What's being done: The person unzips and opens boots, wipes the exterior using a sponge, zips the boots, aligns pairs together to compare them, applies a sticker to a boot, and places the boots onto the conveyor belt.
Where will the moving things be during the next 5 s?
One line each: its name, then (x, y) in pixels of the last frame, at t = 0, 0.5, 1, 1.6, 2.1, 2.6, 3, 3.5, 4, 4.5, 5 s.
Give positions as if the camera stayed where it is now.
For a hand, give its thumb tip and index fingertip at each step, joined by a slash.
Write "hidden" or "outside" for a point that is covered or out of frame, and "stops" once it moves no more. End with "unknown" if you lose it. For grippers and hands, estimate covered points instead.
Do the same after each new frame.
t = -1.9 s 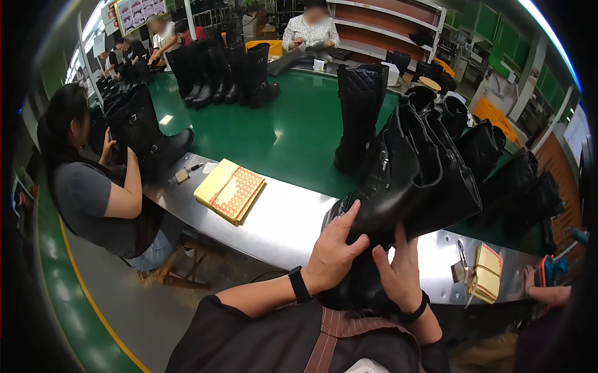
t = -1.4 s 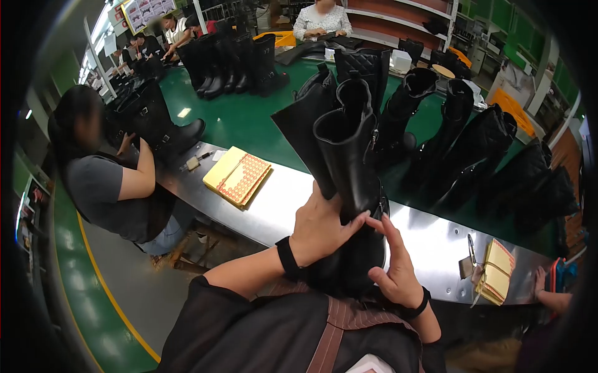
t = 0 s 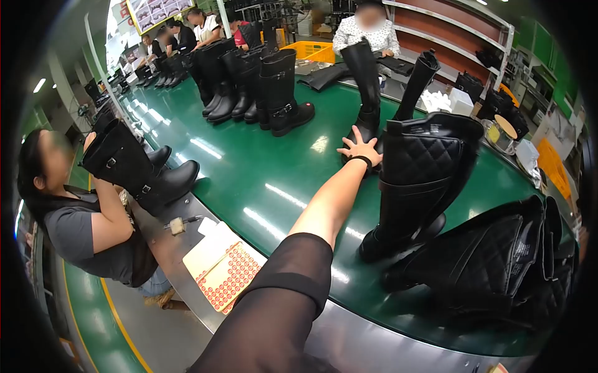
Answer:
pair of quilted black boots: (419, 191) (419, 191) (419, 191) (449, 225) (367, 187) (354, 354) stops
quilted black zip boot: (533, 266) (533, 266) (533, 266) (533, 266) (533, 266) (533, 266) (533, 266) (502, 267) outside hidden hidden
quilted black zip boot: (517, 324) (517, 324) (517, 324) (517, 324) (517, 324) (517, 324) (517, 324) (531, 284) hidden outside hidden

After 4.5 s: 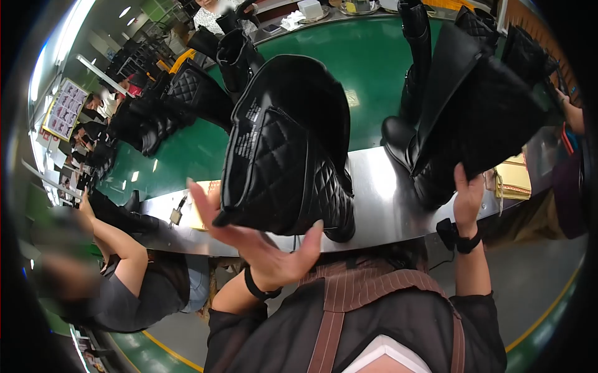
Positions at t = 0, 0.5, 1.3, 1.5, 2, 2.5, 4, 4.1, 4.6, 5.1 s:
quilted black zip boot: (294, 159) (302, 153) (320, 202) (316, 203) (328, 203) (323, 166) (292, 152) (294, 154) (298, 161) (264, 154)
quilted black zip boot: (462, 121) (473, 138) stops
left hand: (317, 221)/(196, 192) (301, 210)/(271, 176) (292, 313)/(312, 327) (279, 314)/(314, 315) (282, 291)/(310, 285) (312, 217)/(219, 130) (340, 221)/(323, 202) (340, 220)/(324, 201) (343, 222)/(331, 204) (306, 228)/(281, 214)
right hand: (462, 166)/(461, 151) (462, 217)/(464, 208) (377, 231)/(386, 149) (376, 235)/(386, 147) (367, 222)/(388, 142) (390, 181)/(391, 158) (356, 181)/(353, 202) (358, 176)/(354, 200) (371, 151)/(360, 184) (537, 157)/(545, 98)

